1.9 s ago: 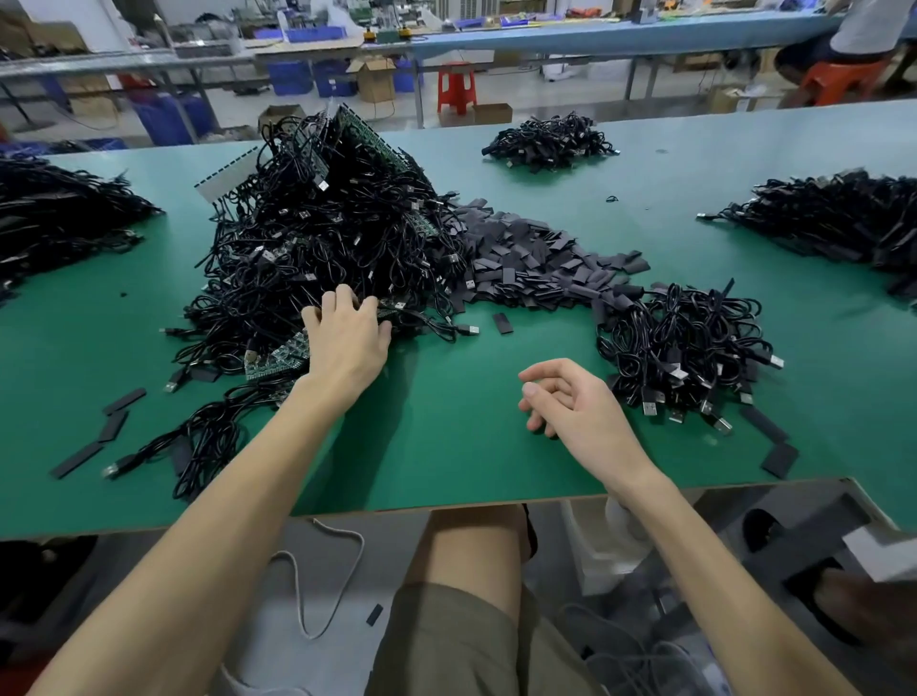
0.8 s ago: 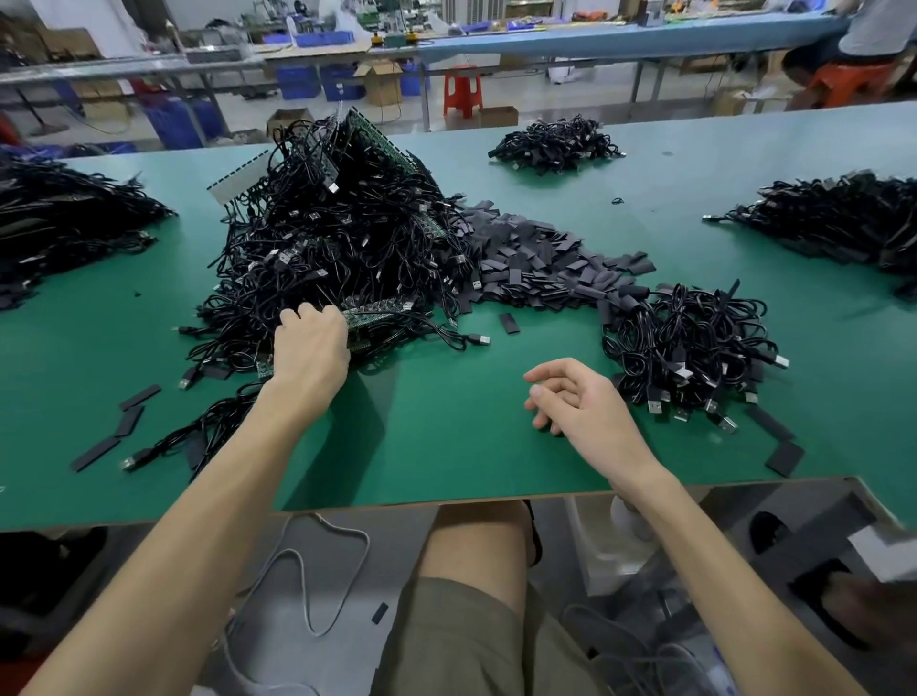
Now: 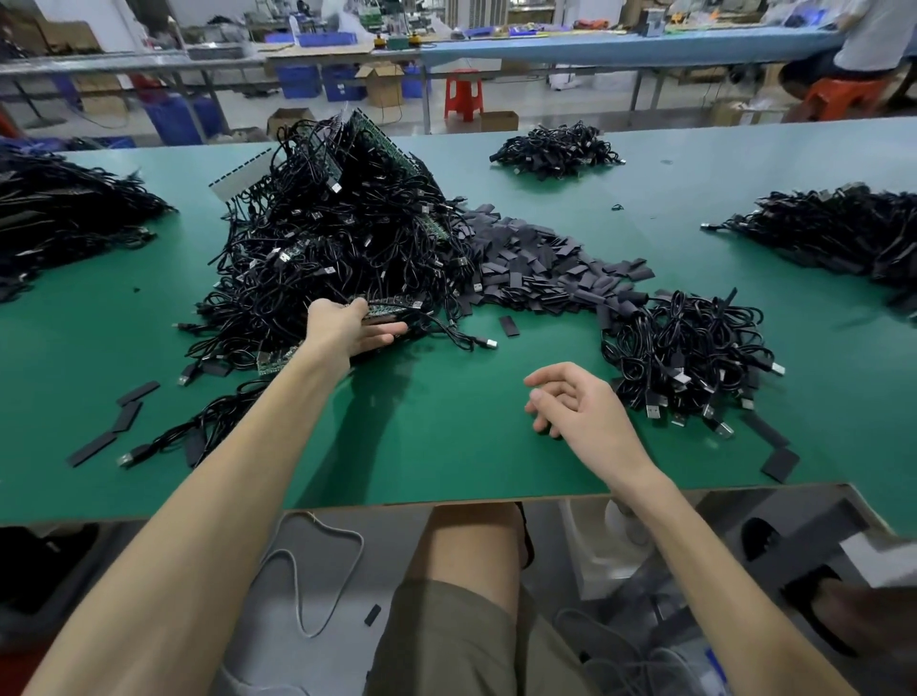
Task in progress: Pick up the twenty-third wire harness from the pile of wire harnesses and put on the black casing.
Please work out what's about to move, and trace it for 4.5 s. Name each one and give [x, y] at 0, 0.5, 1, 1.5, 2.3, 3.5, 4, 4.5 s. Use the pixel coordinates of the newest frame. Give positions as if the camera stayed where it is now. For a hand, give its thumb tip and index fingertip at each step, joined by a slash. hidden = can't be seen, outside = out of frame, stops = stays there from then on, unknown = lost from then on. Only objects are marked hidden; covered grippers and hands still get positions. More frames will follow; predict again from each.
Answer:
green circuit board strip with black cables: [387, 310] [413, 269] [531, 332] [553, 379] [556, 380] [538, 385] [531, 389] [468, 355]
black USB wire harness with small board: hidden hidden hidden [453, 380] [449, 368] [493, 399] [555, 524] [577, 462]
left hand: [364, 303]/[361, 313] [402, 262]/[419, 275] [495, 329]/[502, 357] [534, 426]/[530, 443] [517, 426]/[509, 438] [525, 447]/[512, 457] [515, 411]/[509, 424] [573, 363]/[551, 388]
right hand: [536, 394]/[530, 388] [538, 393]/[530, 387] [566, 351]/[534, 373] [543, 372]/[543, 378] [542, 381]/[555, 364] [524, 373]/[544, 402] [534, 369]/[548, 414] [493, 439]/[488, 430]

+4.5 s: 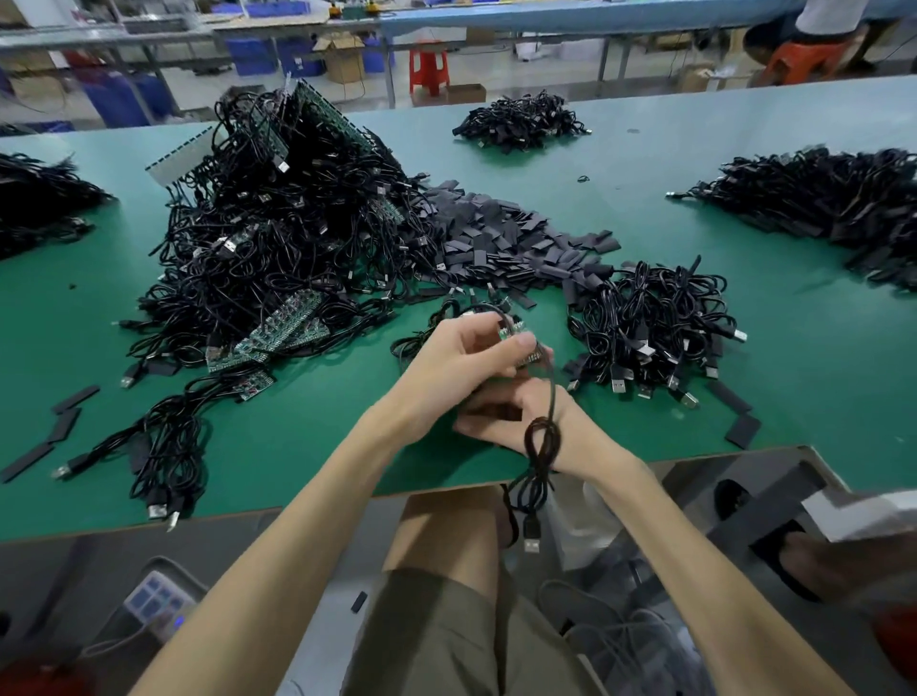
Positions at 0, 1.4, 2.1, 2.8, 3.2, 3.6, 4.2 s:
green circuit board strip with black cables: [427, 339] [380, 393] [426, 392] [310, 400] stops
black USB wire harness with small board: [540, 442] [581, 428] [578, 427] [583, 426] [571, 428] [578, 427] [591, 422]
flat black casing sleeve: [523, 300] [523, 300] [523, 300] [523, 300] [523, 300] [514, 326] [501, 366]
left hand: [532, 342]/[512, 369] [513, 358]/[503, 388] [447, 389]/[413, 372] [409, 373]/[447, 333] [487, 323]/[510, 287] [508, 324]/[525, 319] [499, 347]/[500, 368]
right hand: [457, 424]/[452, 415] [507, 344]/[491, 382] [524, 331]/[519, 372] [533, 330]/[517, 366] [527, 333]/[505, 365] [534, 329]/[514, 364] [546, 328]/[517, 329]

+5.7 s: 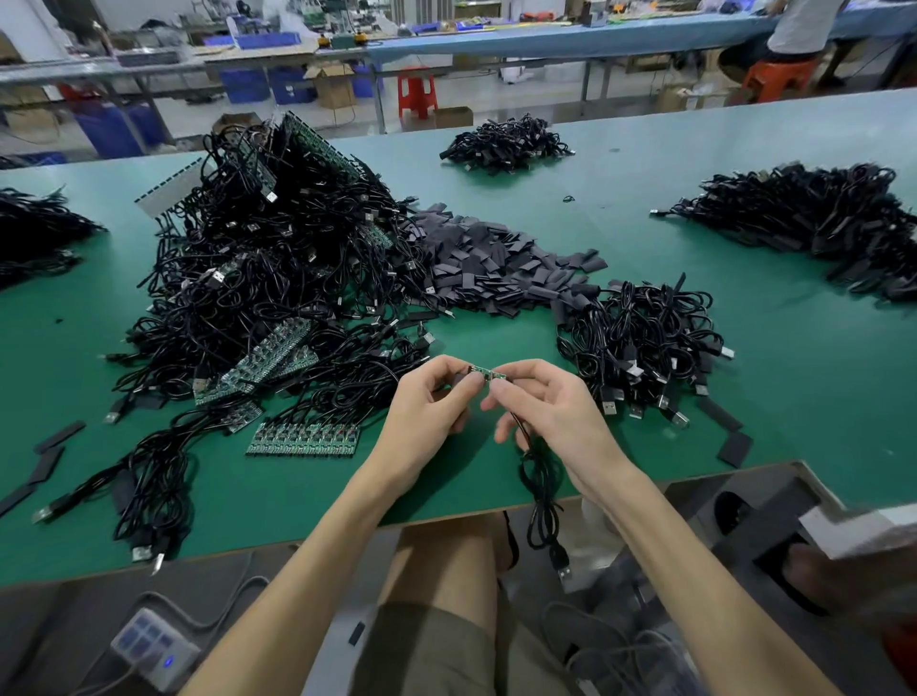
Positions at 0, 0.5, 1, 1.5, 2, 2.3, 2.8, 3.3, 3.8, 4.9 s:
black USB wire harness with small board: [540, 481] [564, 489] [567, 493] [566, 495] [568, 499] [570, 499] [568, 500] [570, 492] [564, 491] [563, 488]
flat black casing sleeve: [466, 376] [468, 372] [470, 381] [471, 378] [471, 380] [473, 379] [474, 388] [480, 391] [483, 398] [475, 396]
left hand: [478, 374]/[474, 389] [474, 377]/[477, 370] [478, 388]/[485, 365] [458, 384]/[476, 378] [450, 388]/[478, 374] [450, 385]/[482, 374] [457, 396]/[487, 385] [466, 397]/[490, 386] [467, 403]/[491, 389] [484, 404]/[490, 392]
right hand: [494, 382]/[495, 382] [507, 380]/[506, 392] [509, 382]/[507, 399] [511, 383]/[507, 402] [501, 389]/[499, 409] [500, 391]/[499, 413] [499, 399]/[504, 419] [491, 394]/[494, 411] [497, 403]/[499, 418] [500, 402]/[492, 414]

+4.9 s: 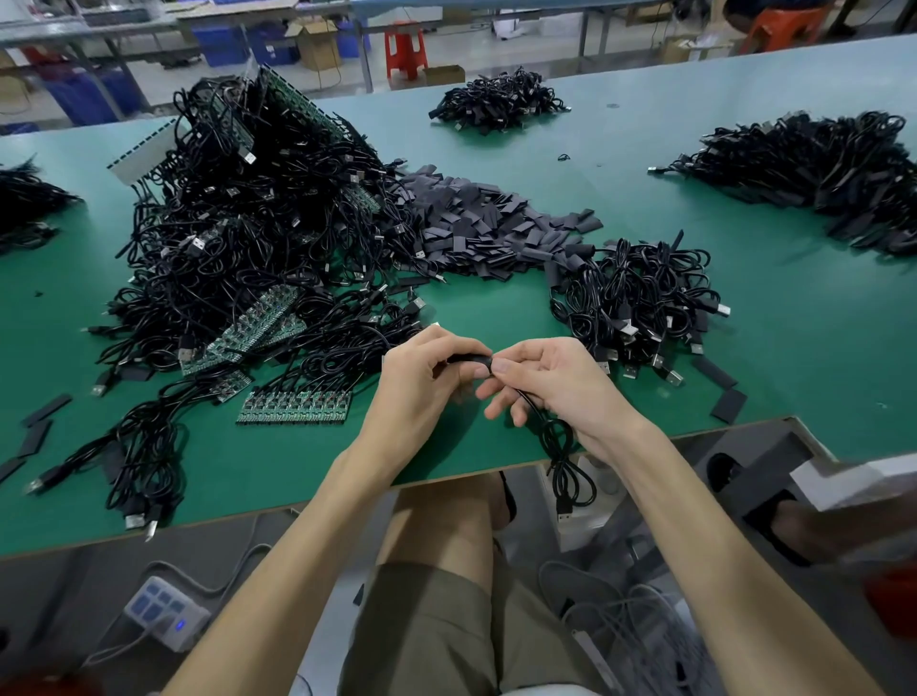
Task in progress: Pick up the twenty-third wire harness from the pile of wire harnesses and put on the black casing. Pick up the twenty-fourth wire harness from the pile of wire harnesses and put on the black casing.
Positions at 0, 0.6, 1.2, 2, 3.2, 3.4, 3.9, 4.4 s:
black USB wire harness with small board: [559, 448] [560, 449] [559, 449] [555, 446] [631, 289] [631, 289] hidden hidden
flat black casing sleeve: [468, 359] [471, 359] [469, 354] [487, 332] hidden hidden hidden hidden
black USB wire harness with small board: hidden hidden hidden [407, 360] [407, 360] [407, 360] [415, 347] [521, 363]
left hand: [478, 367]/[484, 355] [480, 368]/[486, 354] [476, 363]/[483, 353] [497, 367]/[501, 393] [509, 287]/[527, 263] [452, 331]/[458, 326] [411, 360]/[412, 353] [490, 229]/[489, 236]
right hand: [494, 364]/[487, 377] [494, 363]/[492, 377] [490, 360]/[495, 371] [510, 340]/[515, 356] [513, 338]/[500, 350] [513, 339]/[497, 351] [509, 344]/[496, 357] [530, 316]/[497, 330]

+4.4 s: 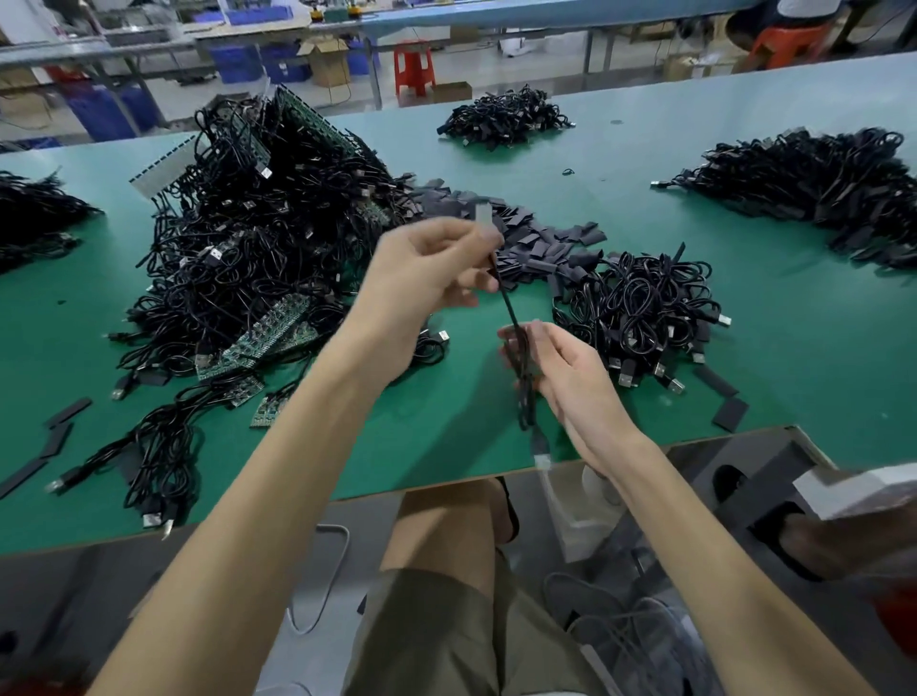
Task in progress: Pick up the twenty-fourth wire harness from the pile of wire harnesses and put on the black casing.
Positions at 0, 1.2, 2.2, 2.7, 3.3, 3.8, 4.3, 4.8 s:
black USB wire harness with small board: [521, 366] [571, 431] [568, 431] [564, 448] [567, 444] [574, 445] [568, 449] [572, 459]
flat black casing sleeve: hidden hidden [508, 338] [487, 342] [469, 326] [471, 330] [486, 336] [490, 337]
left hand: [494, 241]/[493, 247] [483, 292]/[497, 292] [506, 327]/[505, 336] [493, 356]/[486, 344] [467, 326]/[481, 311] [469, 333]/[490, 313] [487, 340]/[498, 311] [496, 346]/[500, 315]
right hand: [533, 324]/[500, 338] [525, 331]/[510, 360] [528, 329]/[512, 359] [503, 345]/[492, 380] [495, 352]/[501, 391] [496, 359]/[509, 397] [502, 347]/[497, 386] [503, 339]/[501, 386]

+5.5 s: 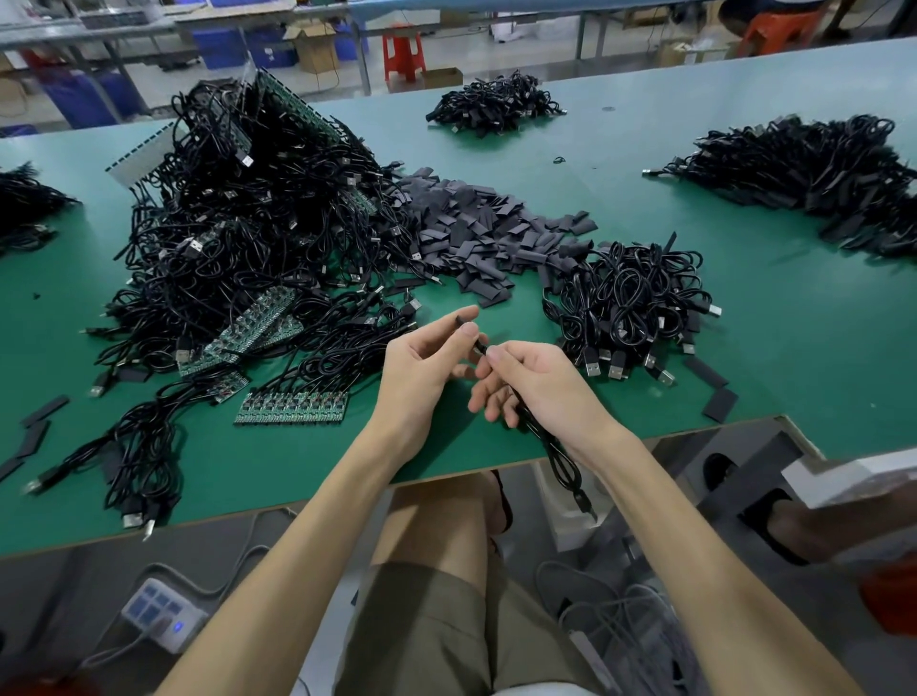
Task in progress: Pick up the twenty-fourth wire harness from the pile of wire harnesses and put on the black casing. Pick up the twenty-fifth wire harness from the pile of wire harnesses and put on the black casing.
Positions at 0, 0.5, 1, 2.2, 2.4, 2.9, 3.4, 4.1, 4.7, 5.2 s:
green circuit board strip with black cables: [292, 405] [292, 405] [292, 405] [292, 405] [292, 405] [292, 405] [292, 405] [292, 405] [317, 408] [437, 389]
black USB wire harness with small board: [552, 449] [550, 449] [546, 447] [541, 448] [537, 447] [500, 433] [511, 403] [609, 298] [619, 310] [619, 310]
flat black casing sleeve: [470, 334] [470, 335] [469, 331] [471, 334] [465, 338] [445, 325] [496, 291] [560, 259] hidden hidden
left hand: [470, 331]/[477, 317] [472, 333]/[479, 323] [468, 328]/[478, 315] [471, 332]/[480, 314] [453, 327]/[475, 323] [430, 313]/[452, 310] [513, 397]/[493, 414] [534, 292]/[550, 271] [373, 380]/[286, 388] [454, 406]/[397, 367]
right hand: [491, 350]/[481, 380] [491, 347]/[480, 375] [485, 352]/[475, 376] [487, 350]/[474, 374] [478, 358]/[472, 377] [465, 359]/[468, 398] [513, 319]/[501, 358] [508, 328]/[493, 354] [505, 334]/[487, 356] [485, 351]/[484, 354]

